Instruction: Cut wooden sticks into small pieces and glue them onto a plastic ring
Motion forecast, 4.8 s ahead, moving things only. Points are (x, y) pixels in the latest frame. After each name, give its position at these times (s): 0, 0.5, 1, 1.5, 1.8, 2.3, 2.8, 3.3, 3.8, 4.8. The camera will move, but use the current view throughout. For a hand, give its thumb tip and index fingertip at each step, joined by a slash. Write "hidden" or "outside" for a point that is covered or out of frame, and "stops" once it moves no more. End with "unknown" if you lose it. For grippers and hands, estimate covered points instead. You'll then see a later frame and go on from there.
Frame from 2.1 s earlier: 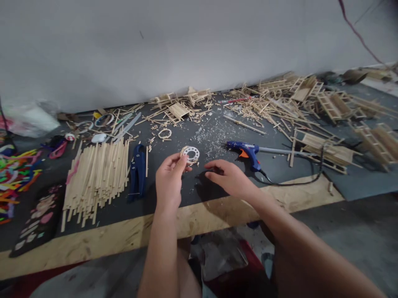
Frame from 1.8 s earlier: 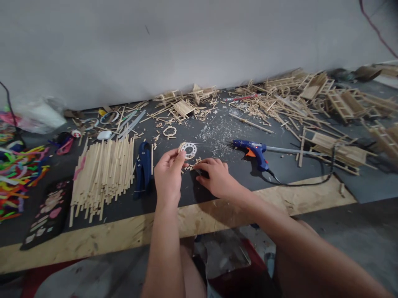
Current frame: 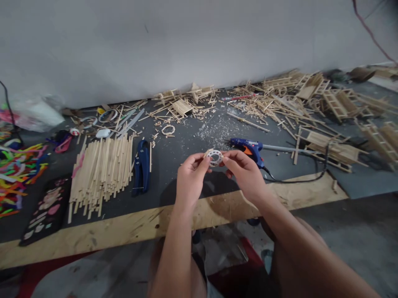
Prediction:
white perforated plastic ring: (213, 157) (219, 160) (218, 162) (221, 163) (227, 169) (230, 171) stops
small cut wooden piece: (222, 156) (225, 161) (223, 164) (229, 160) (231, 161) stops
left hand: (210, 157)/(210, 156) (217, 159)/(211, 150) (216, 157)/(215, 154) (216, 158)/(218, 156) (225, 162)/(227, 160) (228, 163)/(229, 162) stops
right hand: (225, 159)/(223, 161) (229, 163)/(225, 162) (228, 167)/(223, 165) (234, 162)/(230, 163) (236, 163)/(230, 164) (234, 164)/(231, 166) (235, 163)/(232, 164) (235, 165)/(232, 164) (234, 163)/(236, 161) (236, 163)/(243, 161)

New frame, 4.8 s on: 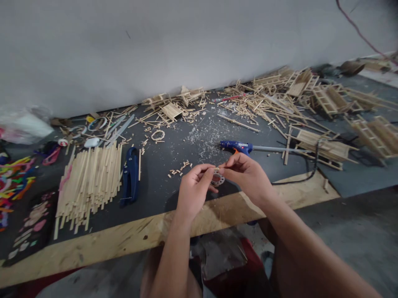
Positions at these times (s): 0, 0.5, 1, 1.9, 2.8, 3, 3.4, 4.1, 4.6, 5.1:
white perforated plastic ring: (217, 177) (218, 177) (218, 177) (218, 176) (214, 172) (211, 171) (210, 171) (210, 169) (214, 166) (215, 165)
small cut wooden piece: (218, 169) (219, 168) (219, 168) (219, 167) (215, 163) (212, 161) (211, 161) (211, 160) hidden hidden
left hand: (215, 169)/(217, 168) (216, 169)/(217, 168) (215, 169)/(218, 168) (216, 168)/(218, 168) (210, 164)/(211, 162) (207, 163)/(208, 161) (206, 163)/(207, 161) (205, 163)/(206, 160) (208, 164)/(209, 161) (209, 166)/(211, 162)
right hand: (222, 170)/(229, 167) (223, 167)/(225, 161) (223, 168)/(225, 160) (223, 166)/(227, 163) (231, 158)/(231, 163) (233, 156)/(236, 158) (236, 158)/(243, 153) (229, 164)/(228, 155) (219, 170)/(217, 168) (219, 169)/(218, 165)

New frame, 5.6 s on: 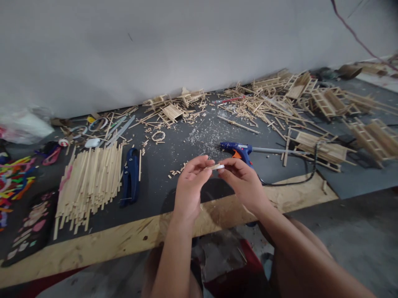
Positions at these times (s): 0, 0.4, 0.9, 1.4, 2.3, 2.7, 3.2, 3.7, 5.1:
white perforated plastic ring: (216, 167) (217, 167) (217, 168) (217, 167) (219, 164) (227, 159) (222, 164) (215, 165) (222, 151)
left hand: (210, 170)/(207, 158) (212, 168)/(212, 160) (211, 167)/(214, 163) (212, 167)/(214, 163) (212, 168)/(209, 156) (199, 163)/(204, 162) (198, 171)/(198, 168) (183, 174)/(188, 174) (203, 167)/(203, 166)
right hand: (221, 171)/(220, 166) (221, 172)/(218, 168) (221, 173)/(218, 169) (221, 173)/(219, 168) (226, 168)/(224, 165) (233, 162)/(231, 159) (230, 167)/(228, 164) (221, 168)/(220, 163) (229, 153)/(228, 152)

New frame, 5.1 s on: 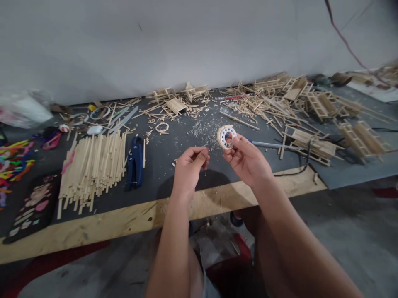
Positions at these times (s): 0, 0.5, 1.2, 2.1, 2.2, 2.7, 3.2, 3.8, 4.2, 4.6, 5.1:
white perforated plastic ring: (227, 137) (251, 127) (288, 116) (209, 154) (207, 154) (201, 155) (201, 154) (204, 157) stops
blue hot glue gun: (248, 142) (248, 142) (248, 142) (248, 142) (248, 142) (241, 144) (251, 136) (251, 146) (246, 152) stops
left hand: (208, 151)/(208, 151) (215, 159)/(217, 163) (197, 159)/(199, 156) (209, 154)/(204, 144) (207, 154)/(202, 144) (201, 154)/(198, 149) (199, 152)/(198, 149) (198, 150)/(200, 151) stops
right hand: (234, 138)/(232, 138) (250, 132)/(248, 133) (287, 121)/(286, 121) (224, 153)/(222, 149) (241, 144)/(239, 142) (243, 150)/(249, 146) (248, 145)/(245, 145) (240, 158)/(239, 157) (234, 161)/(238, 166) stops

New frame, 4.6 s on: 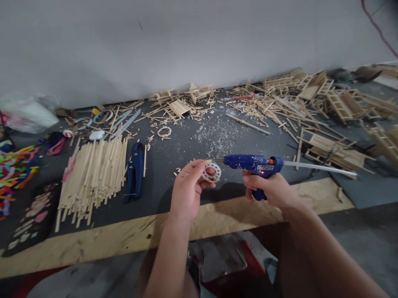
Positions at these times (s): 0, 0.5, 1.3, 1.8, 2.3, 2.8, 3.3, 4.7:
white perforated plastic ring: (211, 172) (212, 172) (212, 172) (208, 169) (181, 154) (174, 153) (174, 161) (193, 168)
blue hot glue gun: (256, 168) (256, 168) (257, 167) (266, 152) (251, 152) stops
small cut wooden piece: hidden hidden hidden hidden hidden hidden (184, 175) (213, 177)
left hand: (203, 165)/(207, 165) (204, 165)/(208, 164) (204, 164)/(208, 164) (200, 162)/(204, 162) (174, 150)/(176, 148) (166, 151)/(167, 148) (167, 157)/(168, 154) (186, 162)/(188, 160)
right hand: (241, 178)/(247, 181) (242, 179)/(247, 181) (243, 178)/(248, 180) (255, 158)/(257, 160) (290, 147)/(284, 149) (189, 184)/(184, 176) (186, 176)/(185, 173) (214, 182)/(214, 177)

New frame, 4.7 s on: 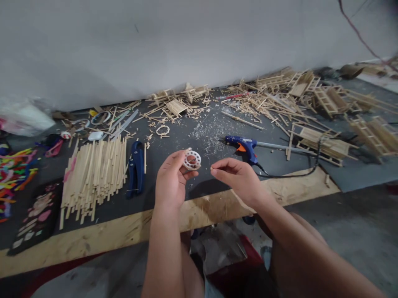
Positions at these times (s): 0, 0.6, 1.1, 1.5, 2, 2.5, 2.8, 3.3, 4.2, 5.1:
white perforated plastic ring: (192, 160) (216, 171) (218, 174) (218, 175) (216, 177) (218, 168) (221, 167) (223, 168) stops
small cut wooden piece: (211, 168) (226, 163) (225, 166) (225, 167) (224, 168) (225, 162) stops
left hand: (185, 154)/(187, 153) (212, 163)/(215, 163) (215, 165)/(218, 165) (215, 166)/(218, 166) (215, 167)/(218, 167) (215, 163)/(215, 161) (217, 163)/(217, 158) (219, 163)/(221, 161) stops
right hand: (212, 172)/(212, 169) (228, 166)/(227, 162) (227, 169)/(226, 167) (227, 170)/(226, 169) (226, 172)/(225, 172) (225, 173)/(223, 160) (227, 167)/(225, 165) (230, 164)/(226, 160) (229, 163)/(226, 166) (228, 162)/(227, 163)

